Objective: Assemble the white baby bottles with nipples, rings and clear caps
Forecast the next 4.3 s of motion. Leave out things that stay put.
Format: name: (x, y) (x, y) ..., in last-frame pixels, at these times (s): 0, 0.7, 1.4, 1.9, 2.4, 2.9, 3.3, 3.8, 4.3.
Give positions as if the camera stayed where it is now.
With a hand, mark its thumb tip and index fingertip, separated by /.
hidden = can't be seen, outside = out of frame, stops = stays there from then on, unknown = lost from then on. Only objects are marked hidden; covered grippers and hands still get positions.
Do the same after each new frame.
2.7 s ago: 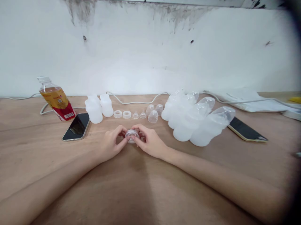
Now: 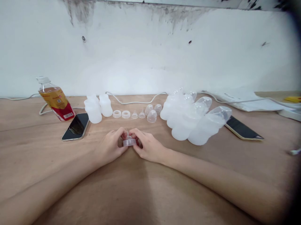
white baby bottle: (94, 111) (94, 111) (94, 111) (93, 110) (120, 129) (121, 128) (120, 132) stops
screw ring with clear nipple: (129, 142) (130, 139) (129, 136) (132, 130) (135, 127) (139, 124) (137, 130) stops
left hand: (126, 142)/(126, 140) (126, 141)/(128, 138) (127, 139)/(127, 135) (98, 113)/(86, 106) (123, 134)/(121, 120) (124, 136)/(122, 121) (122, 138)/(122, 128) (120, 138)/(123, 127) (119, 136)/(122, 127)
right hand: (136, 145)/(128, 138) (135, 141)/(130, 135) (131, 137)/(131, 128) (134, 134)/(132, 123) (136, 130)/(138, 123) (139, 128)/(141, 119) (136, 137)/(133, 122) (134, 138)/(132, 127) (134, 138)/(133, 127)

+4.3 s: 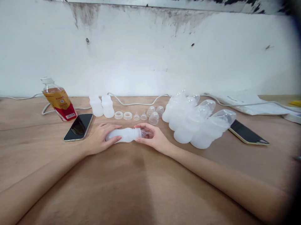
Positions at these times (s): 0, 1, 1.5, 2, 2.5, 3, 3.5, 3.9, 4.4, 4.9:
screw ring with clear nipple: (139, 133) (139, 133) (139, 132) (139, 132) (138, 133) (138, 134) (138, 134) (137, 135) (138, 135) (134, 121)
left hand: (121, 138)/(124, 128) (123, 141)/(125, 130) (124, 142)/(126, 126) (123, 141)/(125, 128) (125, 146)/(126, 127) (124, 144)/(125, 131) (126, 145)/(123, 135) (124, 146)/(128, 130) (126, 146)/(128, 131) (125, 136)/(123, 126)
right hand: (136, 140)/(135, 129) (136, 141)/(135, 129) (136, 140)/(136, 128) (136, 140)/(136, 128) (136, 141)/(135, 129) (135, 142)/(135, 130) (135, 142)/(135, 131) (135, 142)/(135, 130) (135, 140)/(135, 131) (148, 125)/(148, 113)

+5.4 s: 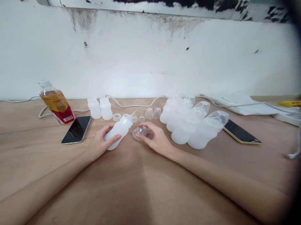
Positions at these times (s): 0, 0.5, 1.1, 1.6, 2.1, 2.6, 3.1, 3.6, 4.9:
white baby bottle: (118, 133) (117, 133) (120, 134) (122, 136) (122, 137) (143, 118) (161, 118) stops
screw ring with clear nipple: (127, 120) (127, 121) (131, 125) (134, 129) (134, 130) (148, 107) (164, 106) hidden (166, 107)
clear dome cap: (140, 133) (144, 123) (142, 123) (140, 126) (139, 127) (151, 103) (164, 101) (165, 102) (167, 103)
left hand: (122, 134)/(120, 127) (122, 134)/(120, 128) (123, 138)/(122, 128) (124, 142)/(123, 130) (125, 144)/(124, 131) (126, 140)/(123, 123) (126, 140)/(125, 125) (125, 140)/(126, 126) (129, 163)/(133, 138)
right hand: (140, 133)/(139, 127) (151, 119)/(147, 119) (145, 122)/(145, 114) (140, 131)/(138, 117) (138, 134)/(136, 118) (147, 111)/(143, 96) (161, 106)/(161, 99) (164, 107)/(161, 102) unknown

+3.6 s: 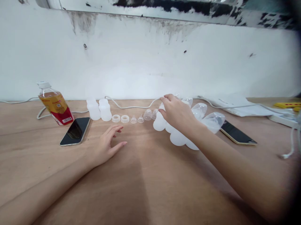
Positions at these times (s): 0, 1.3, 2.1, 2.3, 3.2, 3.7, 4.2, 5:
white screw ring: (125, 119) (125, 119) (126, 118) (126, 120) (124, 143) (122, 138) (128, 142) (127, 140)
clear silicone nipple: (134, 120) (134, 120) (134, 120) (134, 120) (137, 143) (138, 134) (136, 137) (129, 138)
left hand: (125, 141)/(125, 128) (128, 165)/(132, 139) (129, 133)/(128, 120) (128, 131)/(129, 123) (125, 146)/(127, 135) (122, 143)/(122, 134) (129, 149)/(129, 139) (129, 146)/(127, 137)

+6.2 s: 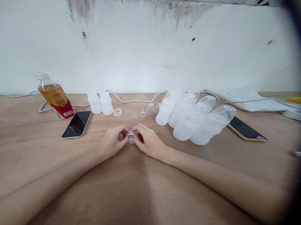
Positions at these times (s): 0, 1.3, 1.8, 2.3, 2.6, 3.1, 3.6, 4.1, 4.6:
white screw ring: (131, 137) (130, 135) (130, 136) (131, 136) (131, 137) (130, 132) (133, 123) (135, 122) (137, 122)
clear silicone nipple: (131, 137) (131, 137) (130, 138) (131, 137) (131, 137) (130, 132) (135, 119) (138, 119) (140, 120)
white baby bottle: (106, 103) (106, 103) (106, 103) (106, 103) (106, 103) (106, 103) (106, 103) (108, 112) (121, 125)
left hand: (128, 136)/(130, 136) (130, 136)/(126, 137) (128, 139)/(125, 137) (128, 136)/(126, 135) (128, 134)/(128, 135) (126, 133)/(126, 135) (113, 103)/(105, 88) (114, 111)/(107, 94) (126, 134)/(124, 126)
right hand: (135, 137)/(131, 134) (135, 137)/(131, 134) (134, 140)/(131, 135) (134, 139)/(131, 133) (133, 134)/(129, 132) (132, 135)/(130, 129) (138, 124)/(140, 116) (139, 124)/(137, 117) (139, 123)/(139, 119)

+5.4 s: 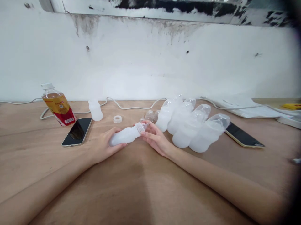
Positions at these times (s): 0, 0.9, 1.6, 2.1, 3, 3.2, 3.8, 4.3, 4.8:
clear silicone nipple: (144, 126) (144, 131) (144, 131) (146, 131) (145, 131) (145, 132) (144, 132) (143, 133) (143, 134)
left hand: (125, 143)/(123, 133) (125, 143)/(123, 131) (125, 142)/(123, 130) (120, 139)/(123, 128) (121, 141)/(124, 127) (122, 144)/(124, 131) (124, 145)/(124, 130) stops
right hand: (142, 133)/(143, 125) (138, 138)/(136, 127) (139, 138)/(135, 126) (139, 133)/(139, 127) (139, 136)/(139, 127) (138, 137)/(138, 128) (138, 138)/(137, 129) (137, 139)/(137, 130) (136, 141)/(136, 130)

